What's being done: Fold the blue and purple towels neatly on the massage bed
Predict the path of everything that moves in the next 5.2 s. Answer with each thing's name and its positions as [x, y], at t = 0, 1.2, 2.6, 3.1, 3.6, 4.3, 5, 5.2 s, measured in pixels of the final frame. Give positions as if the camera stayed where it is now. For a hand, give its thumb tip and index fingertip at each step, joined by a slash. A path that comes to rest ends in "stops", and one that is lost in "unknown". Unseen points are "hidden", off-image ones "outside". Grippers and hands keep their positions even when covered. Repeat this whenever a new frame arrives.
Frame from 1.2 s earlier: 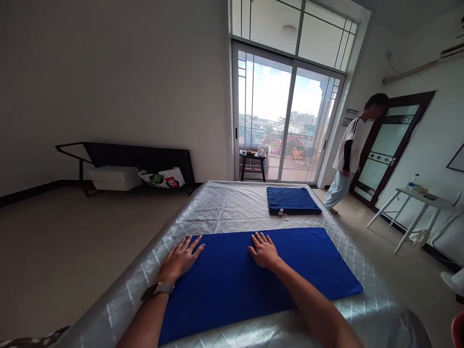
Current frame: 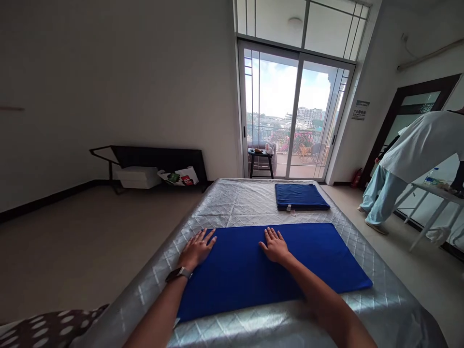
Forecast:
left hand: [213, 238]/[212, 228] [213, 236]/[214, 228] [203, 276]/[207, 259] [202, 276]/[207, 258] [206, 258]/[204, 248] [216, 238]/[211, 229] stops
right hand: [260, 240]/[265, 228] [283, 249]/[288, 236] [253, 271]/[261, 251] [334, 253]/[341, 243] [337, 255]/[345, 244] [267, 241]/[271, 229] [327, 228]/[332, 222] [327, 228]/[331, 222]

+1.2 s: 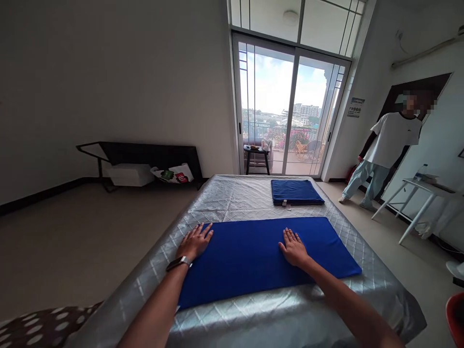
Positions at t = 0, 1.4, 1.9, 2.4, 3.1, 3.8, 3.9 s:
left hand: [210, 232]/[210, 224] [200, 269]/[204, 253] [199, 269]/[204, 252] [203, 252]/[201, 242] [212, 233]/[208, 225] stops
right hand: [279, 242]/[283, 230] [250, 263]/[257, 245] [328, 245]/[334, 236] [330, 246]/[338, 237] [264, 235]/[267, 223] [322, 223]/[326, 216] [321, 222]/[325, 216]

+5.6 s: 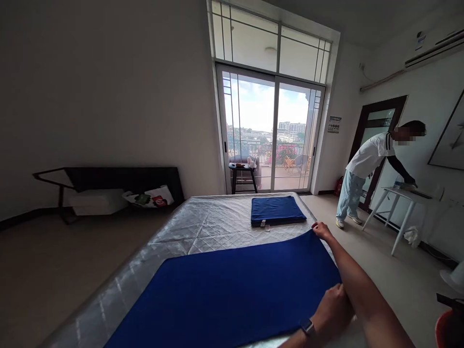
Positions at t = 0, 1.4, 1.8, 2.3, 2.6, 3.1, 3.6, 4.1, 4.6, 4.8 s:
blue towel: [239, 290] [181, 315] [176, 315] [140, 286] [169, 307] [211, 318] [243, 283] [224, 300] [222, 300] [221, 297]
left hand: [364, 302]/[362, 298] outside outside [45, 267]/[68, 255] [84, 242]/[100, 239] [135, 314]/[149, 287] [183, 305]/[187, 301] outside outside outside/[148, 347]
right hand: [313, 229]/[309, 228] [177, 260]/[171, 261] [187, 236]/[183, 237] [243, 198]/[244, 198] [263, 200]/[264, 202] [306, 206]/[305, 204] [243, 206]/[241, 200] [275, 336]/[271, 332] [282, 322]/[275, 327] [284, 315]/[277, 315]

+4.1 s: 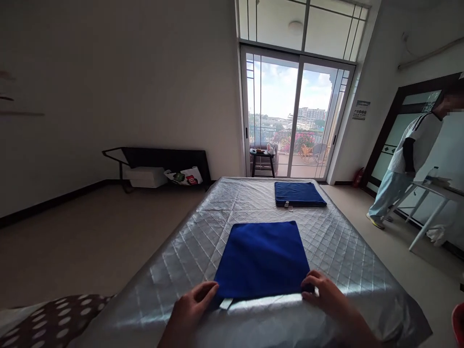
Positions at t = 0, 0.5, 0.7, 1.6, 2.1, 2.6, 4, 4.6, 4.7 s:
blue towel: [263, 257] [263, 255] [264, 252] [268, 276] [268, 210] [270, 243] [267, 251] stops
left hand: [216, 286]/[217, 286] [216, 288]/[217, 283] [212, 282]/[213, 278] [187, 240]/[194, 232] [221, 181]/[225, 184] [234, 262]/[228, 270] [232, 269]/[234, 267] [258, 259]/[253, 246] [246, 261]/[239, 248]
right hand: [303, 290]/[299, 287] [309, 281]/[302, 284] [313, 275]/[307, 274] [350, 244]/[343, 238] [316, 188]/[315, 191] [309, 261]/[306, 265] [293, 257]/[297, 244] stops

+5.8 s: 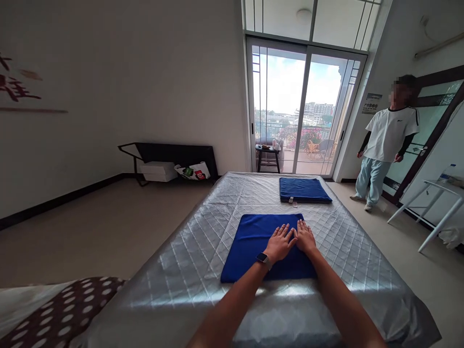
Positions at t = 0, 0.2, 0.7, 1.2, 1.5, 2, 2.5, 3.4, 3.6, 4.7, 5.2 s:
left hand: [294, 241]/[294, 228] [271, 234]/[267, 224] [246, 233]/[240, 225] [269, 230]/[267, 221] [272, 227]/[271, 220] [250, 222]/[242, 215] [248, 222]/[240, 215] [297, 225]/[293, 217] [286, 224]/[281, 217] [254, 222]/[245, 217] [294, 233]/[291, 225]
right hand: [293, 229]/[298, 220] [293, 228]/[298, 220] [293, 219]/[296, 212] [291, 221]/[295, 213] [291, 221]/[294, 214] [291, 220]/[295, 213] [291, 221]/[294, 213] [292, 224]/[293, 215] [291, 223]/[294, 215] [291, 229]/[296, 220] [292, 230]/[296, 221]

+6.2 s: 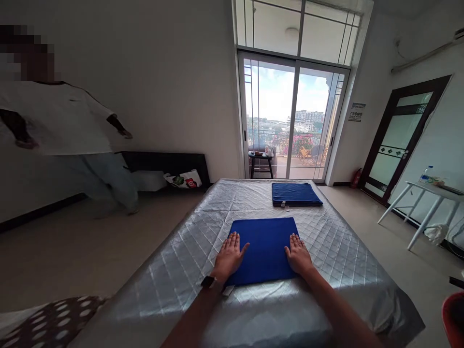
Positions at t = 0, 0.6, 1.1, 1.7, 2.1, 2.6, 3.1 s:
left hand: [249, 244]/[239, 234] [255, 257]/[250, 243] [235, 268]/[232, 250] [288, 265]/[282, 250] [236, 272]/[230, 256] [246, 263]/[236, 248] [277, 238]/[273, 229]
right hand: [285, 245]/[290, 234] [285, 245]/[290, 234] [289, 260]/[294, 246] [289, 262]/[292, 248] [290, 261]/[294, 247] [286, 236]/[291, 227] [286, 236]/[291, 227]

